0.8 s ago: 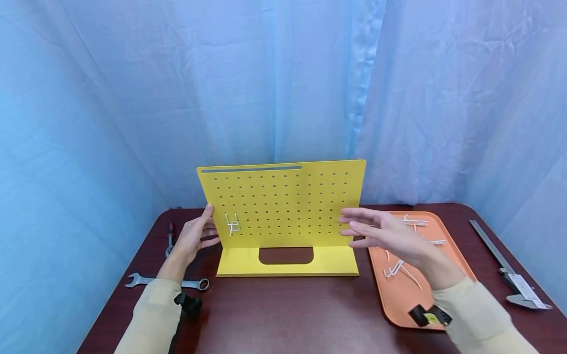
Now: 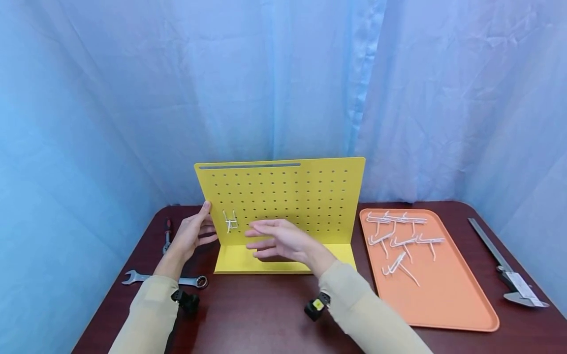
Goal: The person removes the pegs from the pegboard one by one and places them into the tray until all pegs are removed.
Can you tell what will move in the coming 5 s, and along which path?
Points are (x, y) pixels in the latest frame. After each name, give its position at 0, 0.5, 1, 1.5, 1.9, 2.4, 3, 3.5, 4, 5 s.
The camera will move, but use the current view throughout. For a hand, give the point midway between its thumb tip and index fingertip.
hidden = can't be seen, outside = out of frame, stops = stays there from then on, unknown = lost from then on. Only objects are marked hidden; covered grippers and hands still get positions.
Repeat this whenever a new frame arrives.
white pegboard hook: (230, 223) (230, 223) (230, 222) (230, 222) (229, 222) (230, 225) (246, 226) (268, 225) (301, 226) (403, 223)
right hand: (257, 225) (234, 229) (231, 228) (230, 228) (229, 229) (231, 234) (251, 239) (275, 237) (308, 238) (409, 232)

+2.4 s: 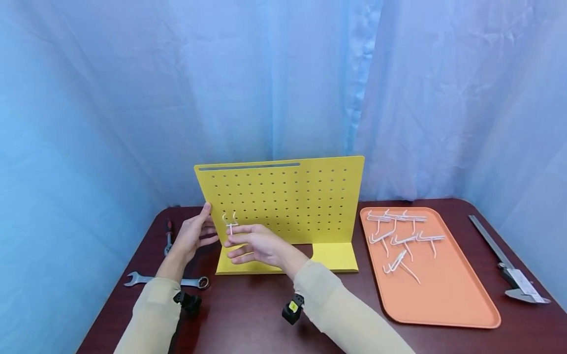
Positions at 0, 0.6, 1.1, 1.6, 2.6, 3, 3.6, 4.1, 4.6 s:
white pegboard hook: (230, 225) (246, 227) (269, 225) (301, 226) (403, 221) (424, 232) (438, 253) (435, 263) (434, 263)
right hand: (232, 234) (252, 239) (276, 237) (308, 238) (410, 230) (428, 242) (446, 266) (444, 275) (444, 273)

